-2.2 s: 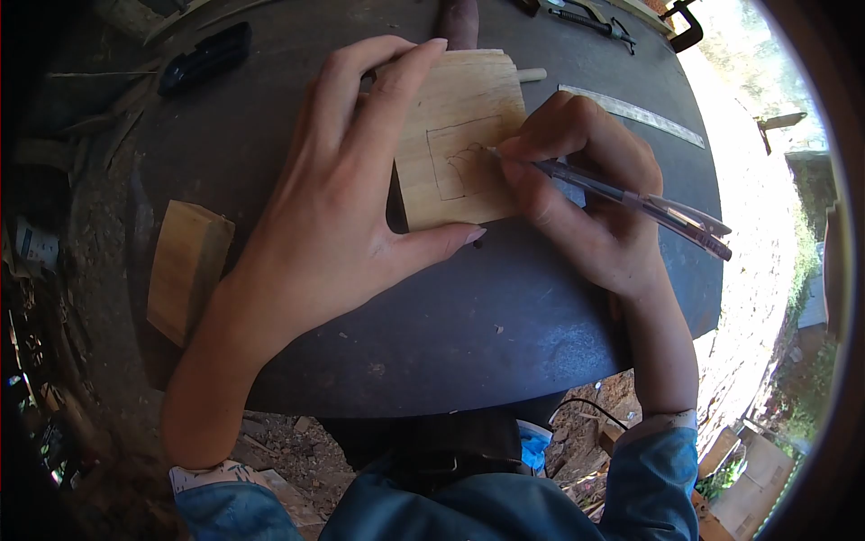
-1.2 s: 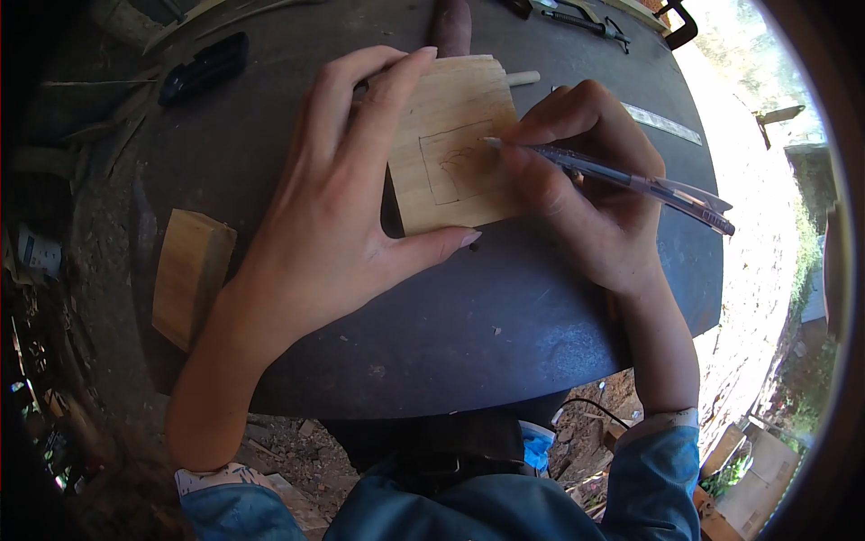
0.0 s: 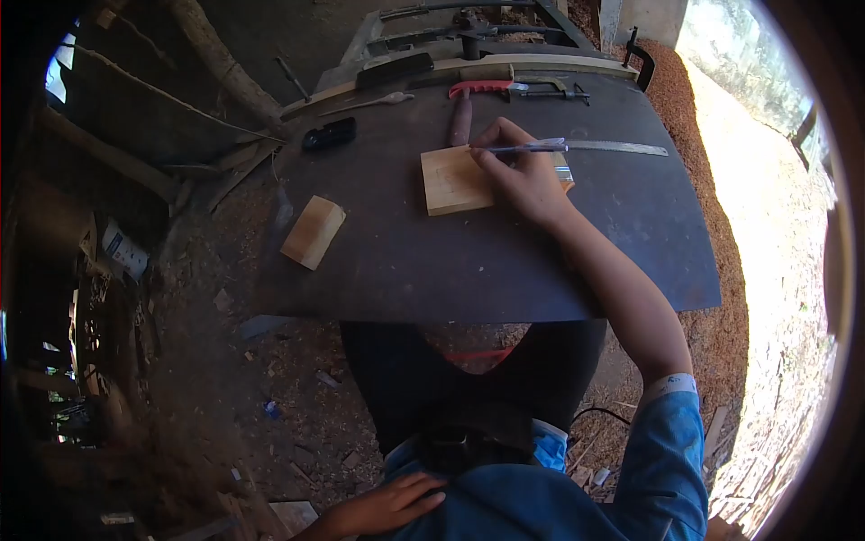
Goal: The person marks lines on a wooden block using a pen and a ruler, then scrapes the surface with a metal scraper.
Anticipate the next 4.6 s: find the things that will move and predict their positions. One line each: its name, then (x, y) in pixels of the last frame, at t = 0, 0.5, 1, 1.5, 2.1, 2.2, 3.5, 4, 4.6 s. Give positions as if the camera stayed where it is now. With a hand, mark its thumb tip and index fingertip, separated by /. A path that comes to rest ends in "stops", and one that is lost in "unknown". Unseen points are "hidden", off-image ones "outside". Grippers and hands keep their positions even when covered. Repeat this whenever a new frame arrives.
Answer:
wooden block with pen markings: (457, 180) (457, 180) (457, 180) (455, 179) (434, 182) (434, 185) (415, 175) (421, 177) (427, 178)
clear ballpoint pen: (520, 147) (523, 142) (527, 146) (523, 173) (487, 138) stops
rolled brown sandpaper: (461, 119) (461, 119) (461, 119) (461, 119) (436, 161) (443, 151) (433, 155) (443, 175) (430, 181)
left hand: (438, 499)/(443, 482) (408, 479)/(406, 501) (445, 225)/(437, 199) (455, 221)/(428, 141) (442, 218)/(410, 147) (440, 220)/(409, 149) (409, 148)/(415, 131) (438, 213)/(410, 143) (436, 216)/(417, 151)
right hand: (477, 153)/(481, 150) (478, 149)/(485, 146) (488, 144)/(487, 139) (490, 122)/(492, 113) (443, 171)/(452, 156) (446, 163)/(451, 147) (434, 150)/(437, 135) (458, 190)/(435, 159) (440, 200)/(428, 175)

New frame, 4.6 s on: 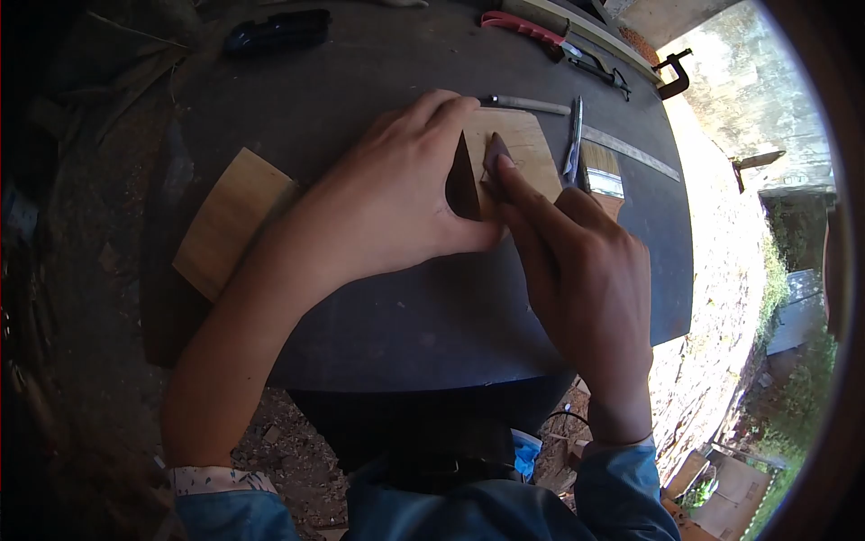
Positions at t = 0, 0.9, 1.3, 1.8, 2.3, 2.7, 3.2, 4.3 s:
wooden block with pen markings: (506, 165) (514, 166) (519, 157) (521, 157) (537, 146) (536, 162) (528, 180) (527, 187)
rolled brown sandpaper: (500, 168) (509, 145) (490, 168) (528, 121) (525, 124) (515, 161) (493, 185) (535, 140)
left hand: (485, 223)/(470, 99) (485, 230)/(469, 105) (484, 228)/(484, 99) (487, 229)/(489, 102) (500, 241)/(485, 91) (492, 208)/(510, 103) (470, 230)/(507, 122) (484, 232)/(502, 124)
right hand: (518, 210)/(502, 156) (549, 188)/(519, 140) (542, 205)/(512, 157) (554, 170)/(535, 120) (559, 164)/(540, 118) (559, 204)/(535, 161) (550, 202)/(529, 159) (565, 178)/(544, 133)

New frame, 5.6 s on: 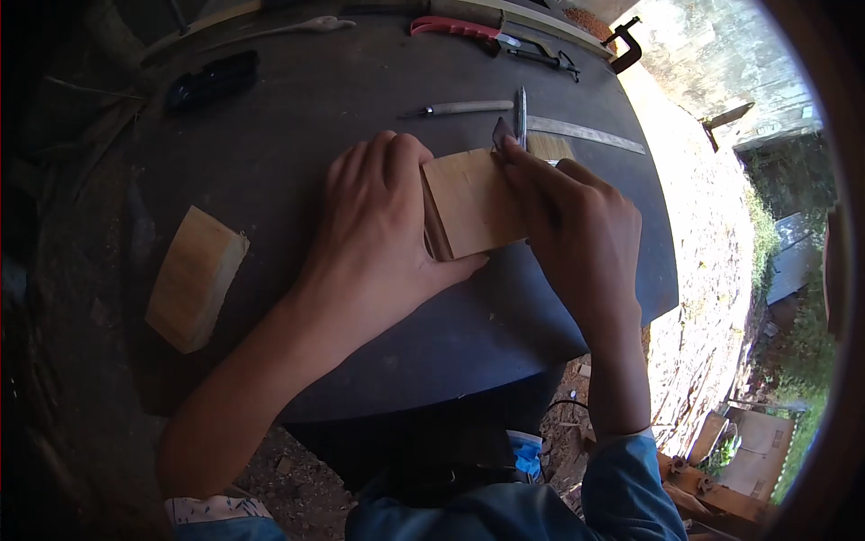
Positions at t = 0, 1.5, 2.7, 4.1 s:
rolled brown sandpaper: (504, 141) (458, 186) (518, 175) (523, 176)
right hand: (508, 191)/(490, 152) (497, 230)/(462, 188) (497, 179)/(492, 160) (487, 175)/(488, 164)

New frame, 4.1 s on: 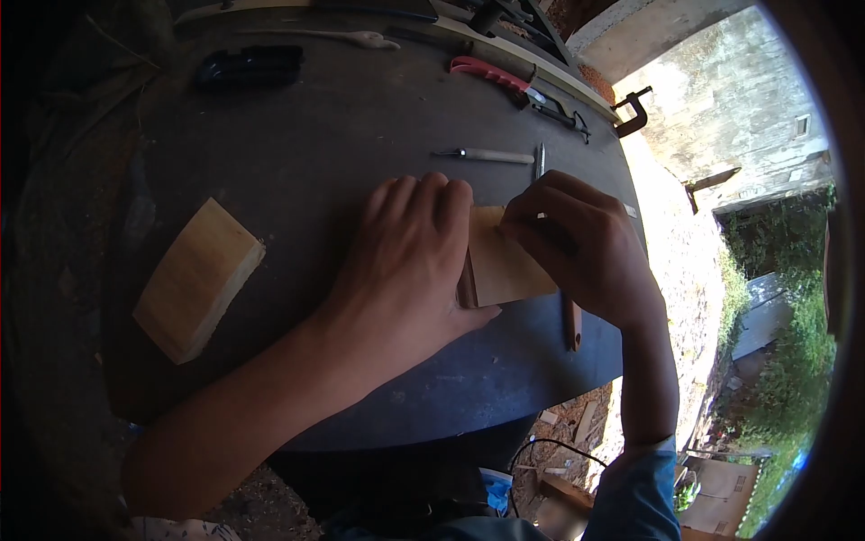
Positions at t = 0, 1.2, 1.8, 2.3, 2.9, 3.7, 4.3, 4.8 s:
rolled brown sandpaper: (551, 235) (554, 238) (553, 267) (549, 269) (554, 282) (563, 304) (558, 324) (545, 278)
left hand: (477, 300)/(466, 210) (476, 300)/(469, 212) (473, 299)/(463, 215) (477, 301)/(468, 221) (481, 300)/(472, 228) (480, 307)/(474, 229) stops
right hand: (519, 229)/(521, 220) (517, 228)/(524, 220) (515, 244)/(520, 239) (511, 249)/(515, 243) (517, 255)/(523, 250) (522, 281)/(531, 280) (526, 284)/(533, 283) (521, 253)/(531, 259)

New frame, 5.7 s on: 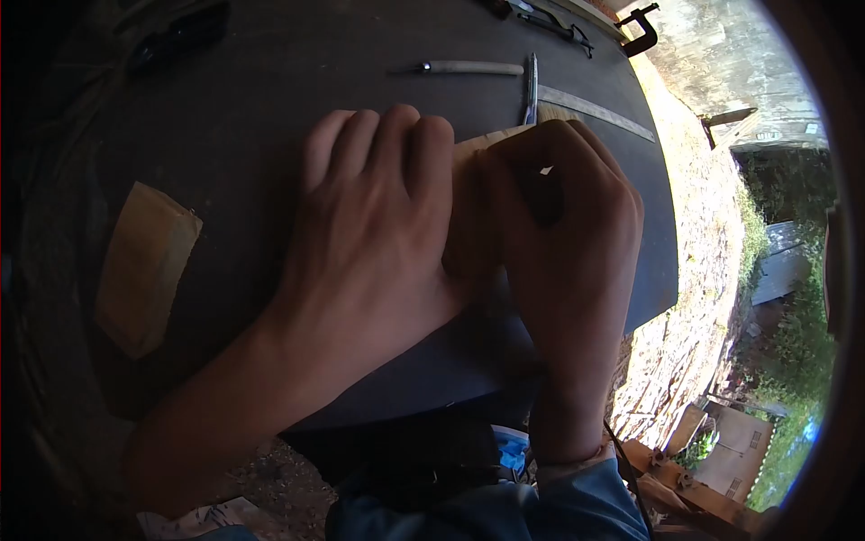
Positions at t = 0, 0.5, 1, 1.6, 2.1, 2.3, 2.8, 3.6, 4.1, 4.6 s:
wooden block with pen markings: (481, 197) (503, 199) (481, 211) (496, 205) (489, 199) (499, 203) (474, 182) (456, 190) (458, 186) (430, 174)
rolled brown sandpaper: (538, 195) (565, 273) (541, 185) (561, 248) (565, 229) (568, 290) (581, 263) (563, 243) (586, 276) (536, 260)
left hand: (465, 249)/(448, 154) (468, 250)/(442, 158) (474, 252)/(448, 158) (467, 254)/(454, 159) (463, 253)/(450, 152) (461, 257)/(457, 145) (428, 245)/(460, 103) (400, 247)/(455, 110) (437, 253)/(454, 99) (547, 237)/(481, 58)
right hand: (501, 165)/(514, 163) (518, 224)/(533, 225) (504, 156)/(514, 152) (521, 212)/(530, 209) (533, 206)/(537, 193) (526, 263)/(535, 248) (526, 241)/(533, 221) (508, 224)/(500, 195) (521, 239)/(515, 209) (471, 235)/(473, 198)

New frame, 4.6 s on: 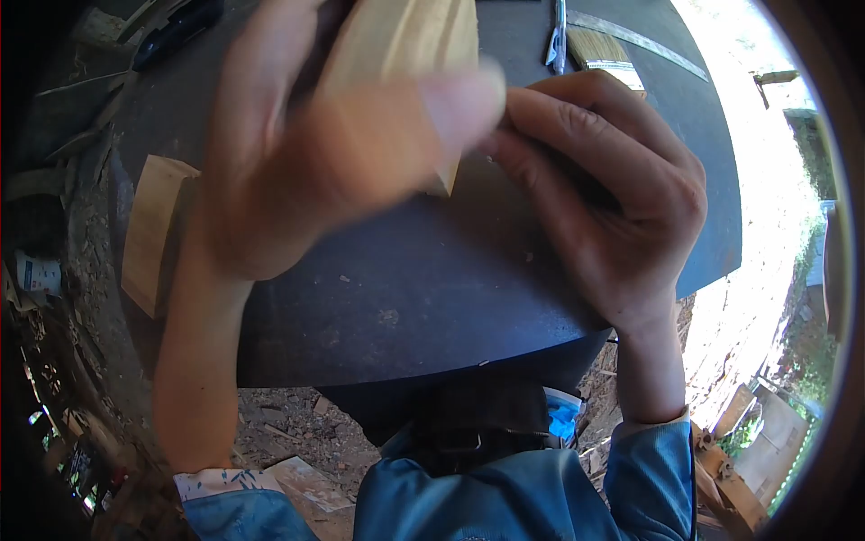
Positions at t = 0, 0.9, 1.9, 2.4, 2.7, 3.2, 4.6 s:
wooden block with pen markings: (408, 61) (379, 138) (410, 112) (392, 122) (412, 116) (369, 79) (354, 52)
rolled brown sandpaper: (578, 179) (547, 190) (548, 201) (558, 189) (558, 187) (529, 113) (424, 27)
left hand: (554, 91)/outside (248, 90)/(373, 30) (380, 11)/outside (295, 26)/outside outside outside (377, 133)/outside
right hand: (499, 152)/(491, 105) (470, 152)/(463, 112) (472, 150)/(461, 113) (476, 145)/(466, 103) (474, 142)/(465, 104) (471, 129)/(472, 62) (404, 51)/(376, 13)

